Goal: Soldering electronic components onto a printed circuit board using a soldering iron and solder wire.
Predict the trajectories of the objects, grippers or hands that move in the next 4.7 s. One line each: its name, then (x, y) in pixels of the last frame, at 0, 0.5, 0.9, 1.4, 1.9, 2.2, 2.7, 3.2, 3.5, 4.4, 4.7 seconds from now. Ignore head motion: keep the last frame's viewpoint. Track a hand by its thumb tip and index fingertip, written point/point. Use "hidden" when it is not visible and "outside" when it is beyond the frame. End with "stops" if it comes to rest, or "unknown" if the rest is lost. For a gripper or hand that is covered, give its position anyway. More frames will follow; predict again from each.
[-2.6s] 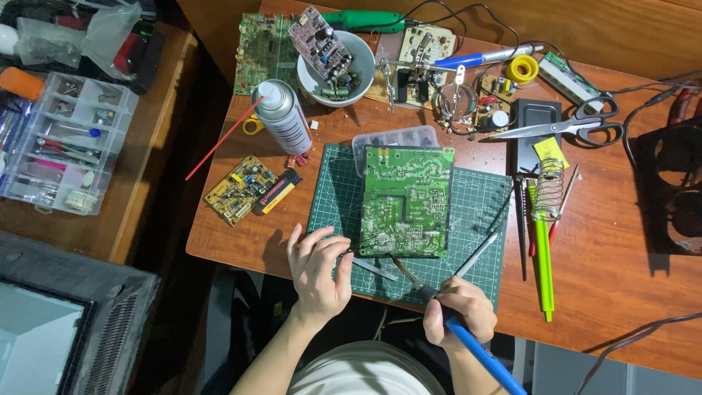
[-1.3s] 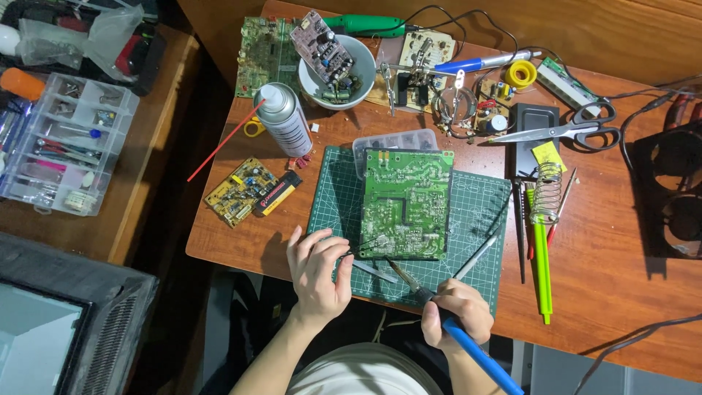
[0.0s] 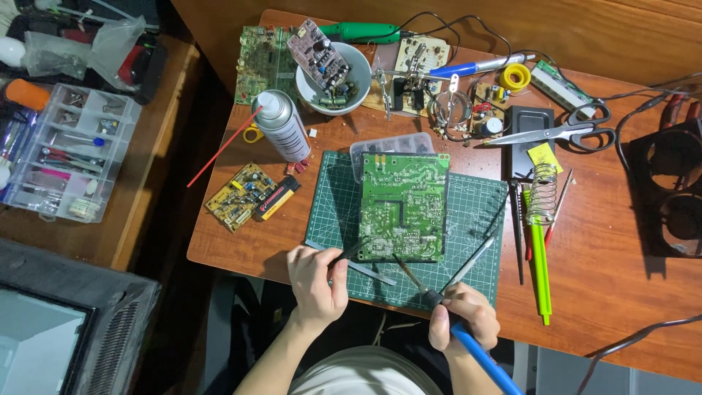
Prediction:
blue-handled soldering iron: (457, 327) (457, 324) (462, 314) (456, 302) (453, 300) (458, 305) (456, 319) stops
left hand: (341, 263)/(340, 253) (336, 267)/(336, 261) (337, 261)/(341, 241) (341, 265)/(343, 272) (381, 264)/(350, 251) (377, 263)/(350, 251) (379, 262)/(352, 234) (378, 259)/(352, 227) (378, 260)/(352, 246) (377, 260)/(353, 235) (378, 262)/(352, 252)
right hand: (442, 307)/(445, 310) (443, 302)/(447, 306) (446, 293)/(449, 292) (430, 296)/(450, 281) (429, 299)/(441, 278) (438, 290)/(445, 286) (440, 295)/(443, 301) (436, 293)/(438, 299) stops

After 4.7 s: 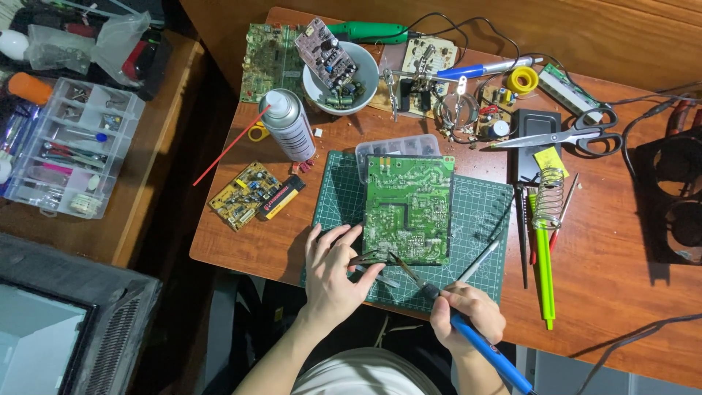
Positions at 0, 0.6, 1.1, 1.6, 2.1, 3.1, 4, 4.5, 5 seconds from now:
left hand: (383, 264)/(357, 253) (383, 263)/(355, 258) (382, 263)/(354, 263) (381, 263)/(353, 263) (382, 263)/(354, 262) (379, 263)/(358, 232) (376, 265)/(359, 231) (378, 264)/(349, 269) (380, 264)/(347, 271)

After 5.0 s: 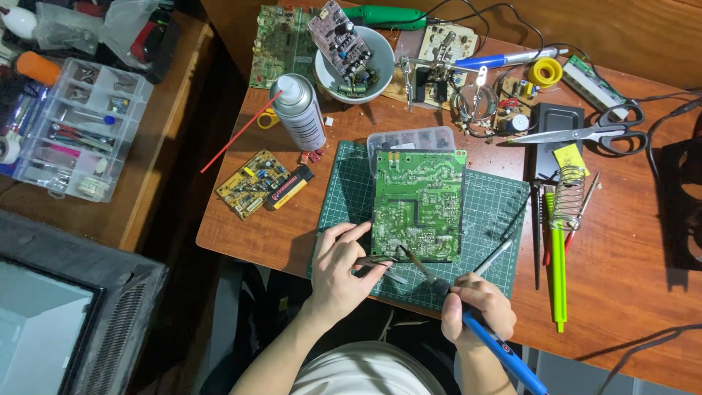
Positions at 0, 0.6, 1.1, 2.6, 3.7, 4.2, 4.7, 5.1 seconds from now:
right hand: (455, 294)/(455, 297) (453, 298)/(455, 296) (452, 300)/(454, 300) (449, 297)/(450, 298) (441, 294)/(444, 296) (445, 297)/(447, 297) (444, 293)/(446, 296) (450, 292)/(451, 294)

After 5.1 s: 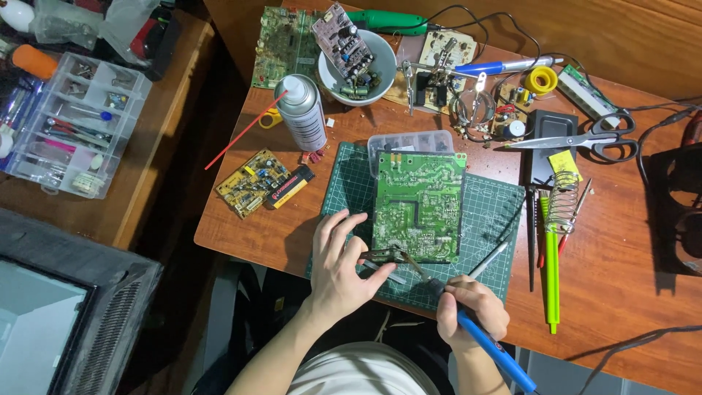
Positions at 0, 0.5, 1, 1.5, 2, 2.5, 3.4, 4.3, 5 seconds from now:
black tweezers: (374, 255) (373, 255) (373, 255) (369, 255) (368, 256) (367, 256) (364, 243) (366, 250) (370, 253)
left hand: (395, 262)/(361, 261) (389, 260)/(362, 260) (389, 260)/(361, 261) (392, 261)/(360, 259) (392, 262)/(360, 256) (389, 261)/(360, 257) (387, 260)/(371, 222) stops
right hand: (449, 293)/(449, 294) (448, 294)/(451, 298) (448, 296)/(451, 298) (446, 293)/(448, 296) (452, 297)/(454, 301) (447, 293)/(447, 293) (464, 293)/(465, 295) stops

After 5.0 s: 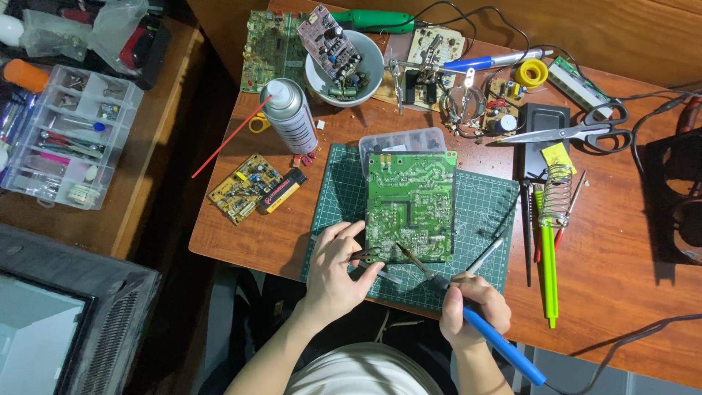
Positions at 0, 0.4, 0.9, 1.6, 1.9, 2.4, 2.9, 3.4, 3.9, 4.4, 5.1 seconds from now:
left hand: (381, 263)/(363, 225) (386, 268)/(363, 228) (389, 267)/(363, 237) (391, 265)/(358, 259) (391, 264)/(359, 260) (393, 264)/(359, 261) (393, 264)/(356, 266) (394, 264)/(358, 267) (393, 265)/(363, 237) stops

